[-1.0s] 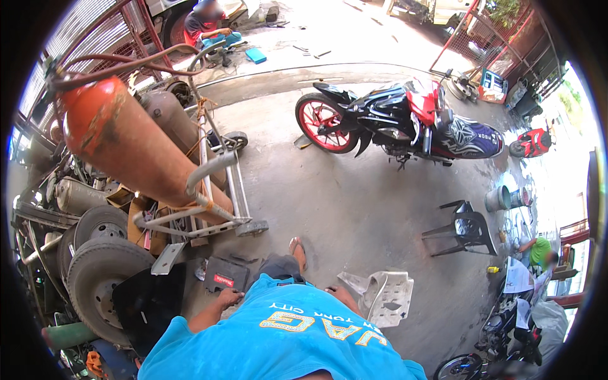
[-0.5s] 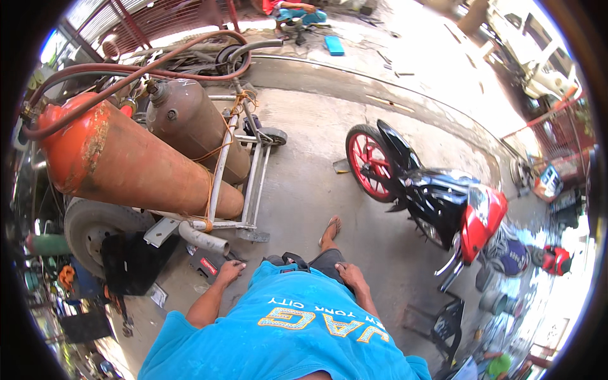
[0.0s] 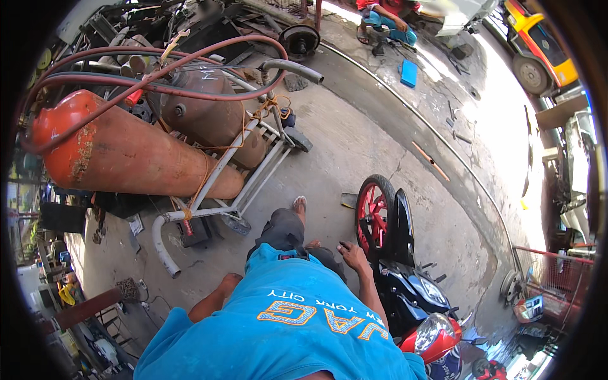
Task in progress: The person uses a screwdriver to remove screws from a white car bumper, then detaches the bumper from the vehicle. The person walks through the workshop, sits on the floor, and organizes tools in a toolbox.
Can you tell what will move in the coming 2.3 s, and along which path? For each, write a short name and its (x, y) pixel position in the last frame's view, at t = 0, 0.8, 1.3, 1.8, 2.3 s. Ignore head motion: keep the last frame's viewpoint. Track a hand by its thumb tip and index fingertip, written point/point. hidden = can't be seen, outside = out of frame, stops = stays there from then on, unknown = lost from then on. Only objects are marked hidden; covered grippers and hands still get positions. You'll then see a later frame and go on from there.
small dark screwdriver: (345, 246) (381, 161) (436, 142) hidden hidden
left hand: (244, 279)/(244, 280) (289, 198)/(287, 204) (337, 125)/(329, 127) (415, 74)/(407, 74) (490, 121)/(485, 119)
right hand: (339, 246)/(342, 242) (378, 163)/(376, 160) (435, 141)/(433, 145) (439, 173)/(432, 177) (465, 177)/(459, 177)

